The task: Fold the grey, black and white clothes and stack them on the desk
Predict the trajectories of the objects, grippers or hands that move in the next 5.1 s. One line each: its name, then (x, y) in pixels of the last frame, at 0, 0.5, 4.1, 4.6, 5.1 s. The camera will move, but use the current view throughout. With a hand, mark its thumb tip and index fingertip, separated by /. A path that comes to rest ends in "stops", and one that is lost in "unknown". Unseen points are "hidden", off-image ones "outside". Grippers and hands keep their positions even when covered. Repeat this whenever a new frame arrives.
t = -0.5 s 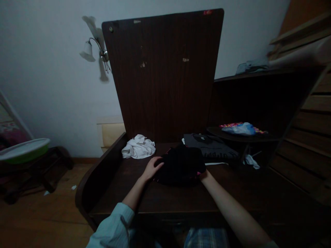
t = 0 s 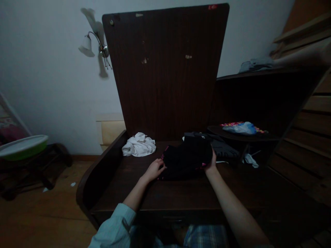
black shirt with pink lettering: (186, 158) (186, 159) (190, 166) (188, 165) (192, 175)
left hand: (166, 167)/(165, 169) (143, 151)/(144, 150) (164, 165)/(162, 170) (149, 166)/(151, 167) (143, 170)/(146, 173)
right hand: (209, 145)/(200, 142) (219, 150)/(208, 145) unknown

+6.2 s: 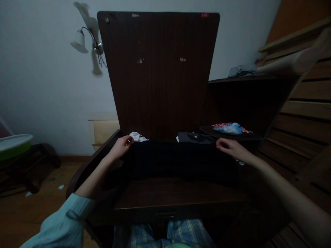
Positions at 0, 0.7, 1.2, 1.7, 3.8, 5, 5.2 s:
black shirt with pink lettering: (176, 161) (169, 171) (170, 176) (137, 140) (136, 136) stops
grey shirt: (195, 138) (195, 138) (195, 138) (195, 138) hidden (170, 157) (173, 156)
left hand: (132, 143)/(134, 144) (127, 173)/(132, 157) (151, 187)/(156, 175) (114, 136)/(118, 131) unknown
right hand: (216, 147)/(217, 149) (204, 175)/(199, 158) (180, 181)/(177, 178) unknown

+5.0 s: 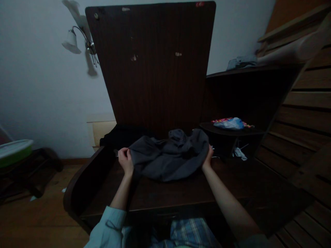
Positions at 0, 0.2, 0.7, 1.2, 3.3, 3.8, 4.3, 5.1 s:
grey shirt: (168, 157) (170, 157) (164, 166) (161, 167) (158, 184) (160, 196) (157, 197) hidden
left hand: (130, 152)/(130, 151) (120, 155)/(119, 151) (160, 168)/(159, 165) (112, 155)/(110, 157) (142, 184)/(142, 187) (123, 189)/(124, 191) (124, 189)/(128, 192) (125, 143)/(125, 142)
right hand: (204, 143)/(197, 144) (216, 145)/(211, 141) (172, 164)/(170, 156) (173, 161)/(173, 161) (200, 157)/(194, 156) (199, 179)/(193, 176) (199, 178)/(197, 179) (213, 134)/(211, 134)

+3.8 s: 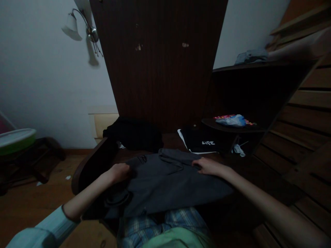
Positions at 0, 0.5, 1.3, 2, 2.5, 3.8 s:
grey shirt: (165, 183) (164, 182) (172, 155) (176, 159) (188, 164) (148, 120)
left hand: (126, 177)/(127, 179) (127, 178)/(130, 181) (129, 134)/(129, 134) (138, 137)/(137, 137) (136, 140)/(136, 140) (110, 124)/(105, 114)
right hand: (199, 171)/(193, 168) (199, 170)/(197, 172) (216, 129)/(214, 129) (225, 117)/(223, 117) (214, 131)/(211, 130) (175, 123)/(176, 117)

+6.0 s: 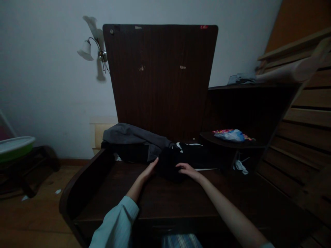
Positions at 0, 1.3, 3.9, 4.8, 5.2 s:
black shirt with white and yellow print: (175, 164) (168, 169) (172, 167) (163, 155) (159, 182)
right hand: (179, 169)/(176, 167) (194, 153)/(195, 153) (192, 152)/(184, 153) (199, 136)/(199, 138) (193, 179)/(191, 167)

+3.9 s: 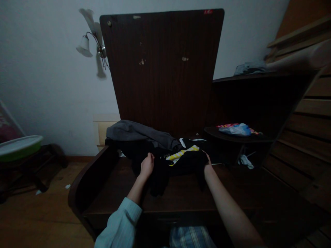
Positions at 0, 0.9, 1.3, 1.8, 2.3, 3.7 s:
black shirt with white and yellow print: (176, 163) (166, 151) (162, 177) (162, 188) (149, 129) (147, 127)
left hand: (153, 158)/(153, 158) (122, 131)/(122, 132) (128, 170)/(129, 160) (127, 190)/(137, 178) (112, 132)/(112, 121) (161, 159)/(158, 149)
right hand: (195, 147)/(187, 149) (203, 131)/(203, 132) (197, 174)/(194, 162) (194, 196)/(188, 188) (182, 136)/(181, 133) (203, 145)/(192, 146)

